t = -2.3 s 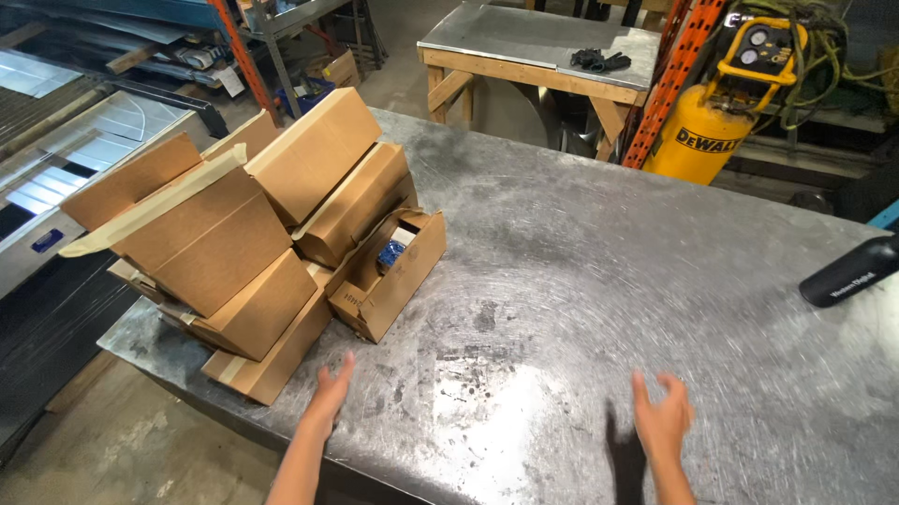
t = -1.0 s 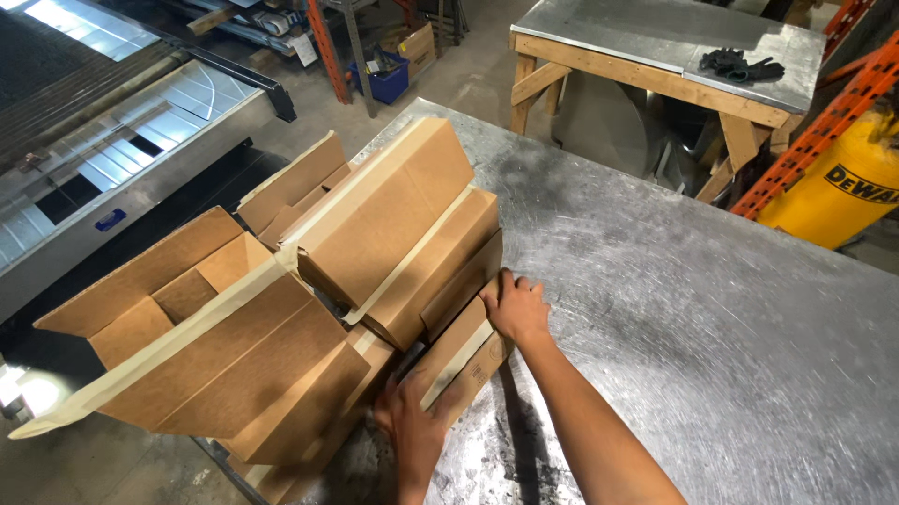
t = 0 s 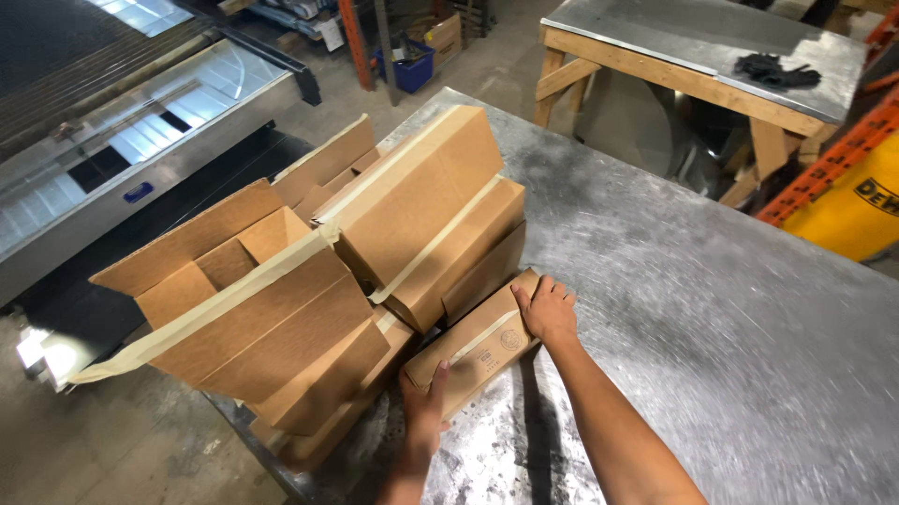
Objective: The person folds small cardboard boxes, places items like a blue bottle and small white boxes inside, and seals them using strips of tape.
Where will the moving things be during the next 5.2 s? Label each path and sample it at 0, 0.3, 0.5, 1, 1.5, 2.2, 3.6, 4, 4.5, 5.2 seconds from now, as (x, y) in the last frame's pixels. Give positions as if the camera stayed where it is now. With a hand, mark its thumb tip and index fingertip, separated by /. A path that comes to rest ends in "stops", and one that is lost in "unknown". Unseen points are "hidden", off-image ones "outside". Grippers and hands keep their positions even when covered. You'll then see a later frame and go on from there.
small long cardboard box: (475, 348) (532, 367) (603, 409) outside outside outside outside outside outside outside
strip of masking tape: (478, 341) (536, 359) (605, 399) outside outside outside outside outside outside outside
left hand: (444, 362)/(402, 365) (493, 377)/(459, 366) (566, 403)/(511, 372) outside/(630, 504) outside outside outside outside outside outside
right hand: (515, 285)/(542, 289) (590, 310)/(619, 322) (683, 368)/(714, 391) outside outside outside outside outside outside outside

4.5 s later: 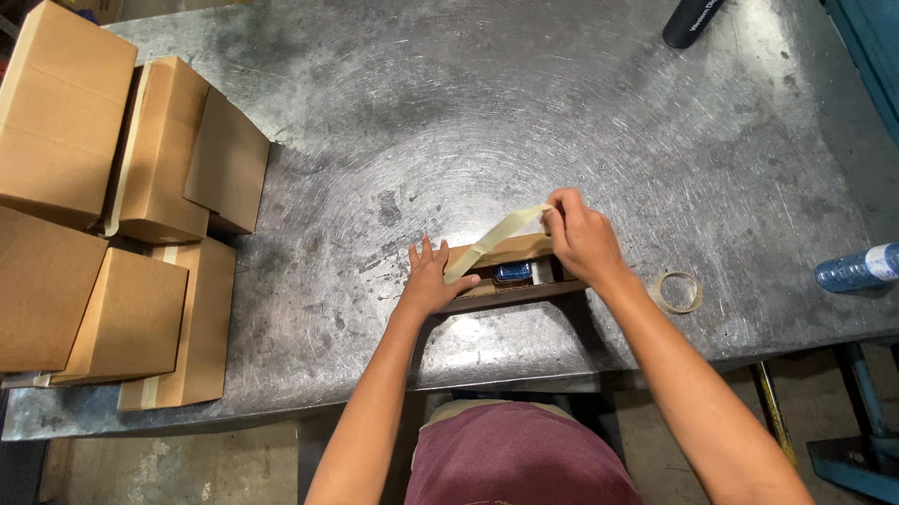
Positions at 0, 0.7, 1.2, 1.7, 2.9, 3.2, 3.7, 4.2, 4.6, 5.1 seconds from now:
strip of masking tape: (496, 234) (638, 193) (772, 318) (729, 375) (721, 338) (734, 350) (734, 342) stops
clear jar of blue pieces with white lid: (514, 272) (514, 272) (514, 272) (514, 272) (514, 272) (514, 272) (516, 269) (499, 258) (496, 260) (503, 254)
left hand: (481, 284)/(445, 246) (461, 274)/(444, 244) (464, 276)/(445, 247) (465, 280)/(446, 250) (462, 277)/(445, 244) (464, 276)/(447, 249) (449, 266)/(446, 250) (444, 255)/(443, 253) stops
right hand: (546, 214)/(551, 210) (761, 185)/(776, 187) (824, 390)/(836, 393) (746, 445)/(757, 441) (698, 372)/(730, 330) (691, 341)/(721, 318) (540, 269)/(540, 279) (488, 276)/(520, 250) (482, 269)/(522, 255) (501, 257)/(533, 245)

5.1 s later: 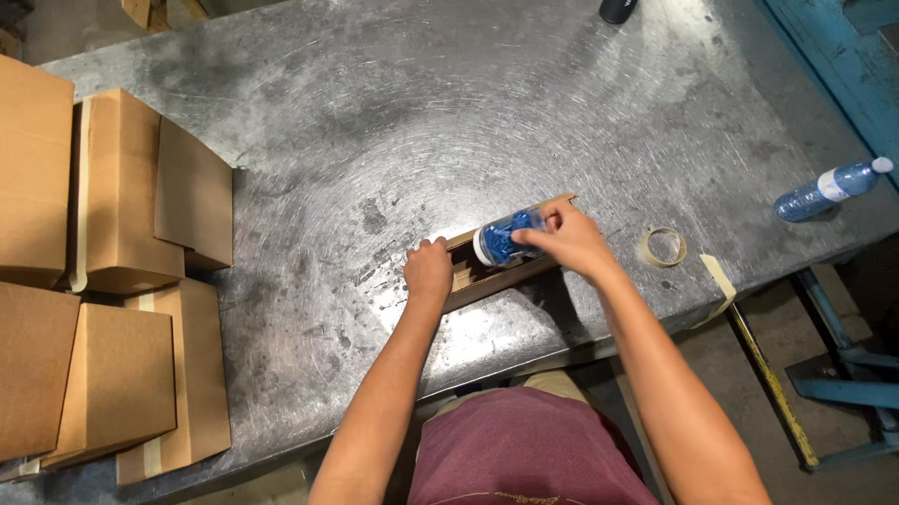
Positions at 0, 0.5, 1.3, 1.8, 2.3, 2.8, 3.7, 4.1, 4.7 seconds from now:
clear jar of blue pieces with white lid: (508, 238) (614, 129) (618, 93) (594, 92) stops
small white and black carton: (536, 251) (536, 251) (536, 251) (536, 251) (536, 251) (536, 251) hidden hidden (506, 242)
left hand: (447, 256)/(442, 252) (448, 259)/(443, 255) (443, 262)/(441, 244) (436, 270)/(437, 244) (438, 266)/(439, 242) (437, 266)/(438, 242) (445, 262)/(442, 252) stops
right hand: (512, 240)/(538, 224) (627, 154)/(647, 125) (593, 118)/(639, 94) (574, 115)/(614, 92) (571, 112)/(612, 92) (573, 124)/(597, 103) (510, 272)/(519, 234) (518, 253)/(519, 250) (527, 256)/(499, 230)

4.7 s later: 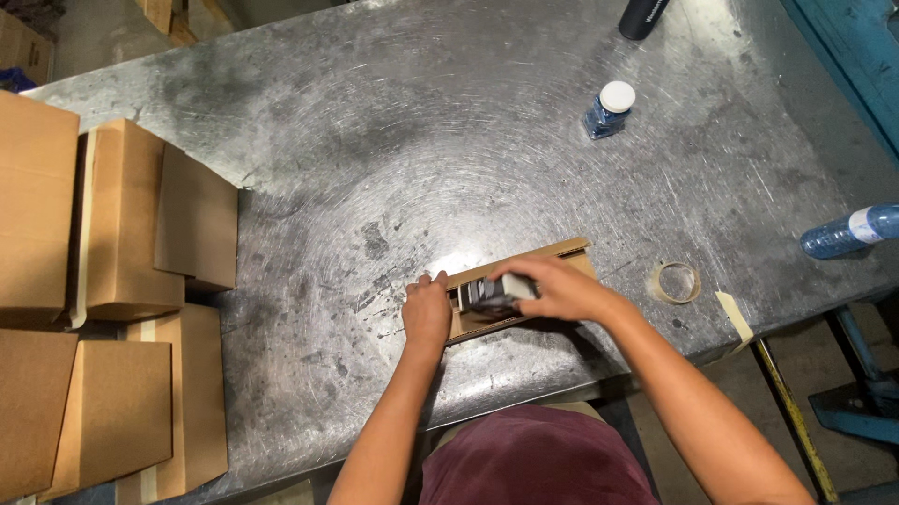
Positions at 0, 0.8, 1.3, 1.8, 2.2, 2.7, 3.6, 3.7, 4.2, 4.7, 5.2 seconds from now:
small long cardboard box: (517, 292) (515, 295) (518, 293) (516, 289) (519, 284) (513, 301) (485, 270) (485, 265) (480, 257) (479, 241) (463, 239)
small white and black carton: (499, 293) (682, 97) (650, 103) (635, 116) stops
left hand: (444, 297)/(443, 281) (441, 303)/(441, 281) (438, 301)/(441, 276) (439, 297)/(440, 274) (442, 303)/(438, 280) (425, 278)/(446, 304) (423, 298)/(385, 263) (425, 301)/(385, 263) (420, 278)/(394, 268) (416, 280)/(399, 275) (399, 273)/(393, 283)
right hand: (520, 310)/(492, 279) (659, 117)/(703, 104) (640, 124)/(661, 112) (626, 129)/(669, 112) (559, 242)/(585, 212) (580, 225)/(583, 241) (563, 244)/(566, 227) (563, 244)/(569, 225) (557, 263)/(566, 241) (559, 260)/(567, 250) (563, 225)/(549, 213)

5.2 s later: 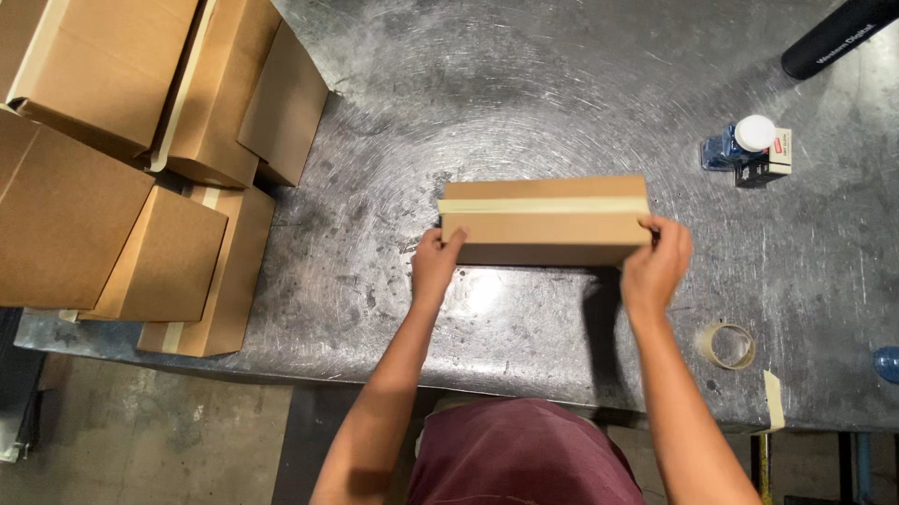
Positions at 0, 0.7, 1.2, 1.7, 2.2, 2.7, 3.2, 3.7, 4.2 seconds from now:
small long cardboard box: (544, 220) (549, 255) (554, 254) stops
strip of masking tape: (542, 205) (551, 250) (560, 247) (556, 245) (550, 244) (549, 242) (547, 244) (545, 245) (562, 244)
left hand: (468, 230)/(455, 237) (471, 260)/(462, 262) (472, 264)/(466, 260) (476, 262)/(449, 221) (458, 233)/(460, 228) (445, 228)/(449, 228) (435, 233)/(437, 229) (427, 235)/(427, 229) (472, 218)/(482, 214)
right hand: (653, 244)/(646, 226) (447, 257)/(472, 243) (465, 236)/(472, 240) (460, 234)/(467, 241) (474, 227)/(473, 232) (472, 228)/(479, 227) stops

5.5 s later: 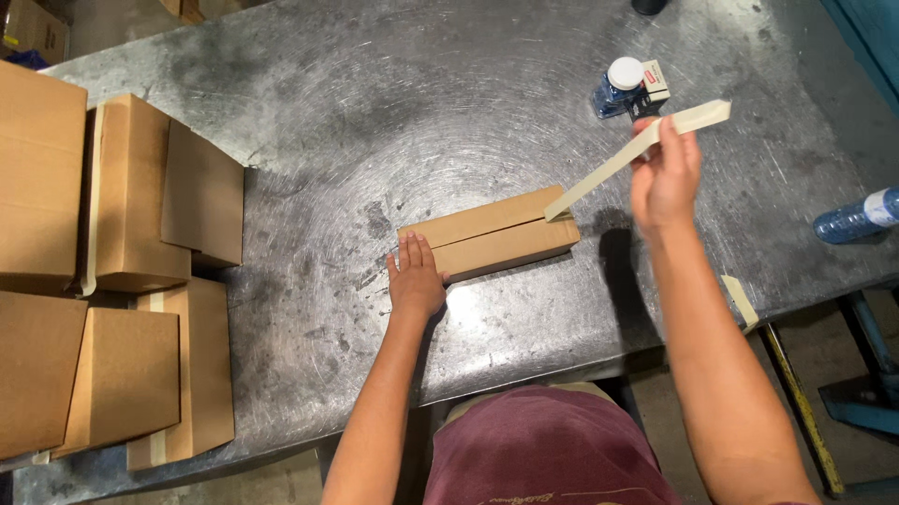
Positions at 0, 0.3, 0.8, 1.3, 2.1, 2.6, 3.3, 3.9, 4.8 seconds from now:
small long cardboard box: (489, 234) (489, 237) (490, 237) (489, 236) (493, 240) (474, 241) (481, 242) (494, 245) (506, 265)
strip of masking tape: (631, 151) (668, 155) (724, 163) (878, 242) (769, 379) (725, 357) (744, 333) (739, 341) (739, 341)
left hand: (447, 273)/(421, 240) (445, 272)/(421, 238) (445, 274)/(421, 239) (445, 272)/(420, 238) (448, 278)/(421, 242) (434, 279)/(405, 243) (438, 281)/(410, 244) (429, 241)/(391, 222) (438, 271)/(441, 246)
right hand: (670, 121)/(657, 123) (737, 108)/(718, 106) (834, 101)/(804, 130) outside/(896, 215) (763, 341)/(784, 331) (729, 326)/(752, 336) (755, 331)/(788, 345) (596, 213)/(583, 217) (563, 259)/(599, 234)

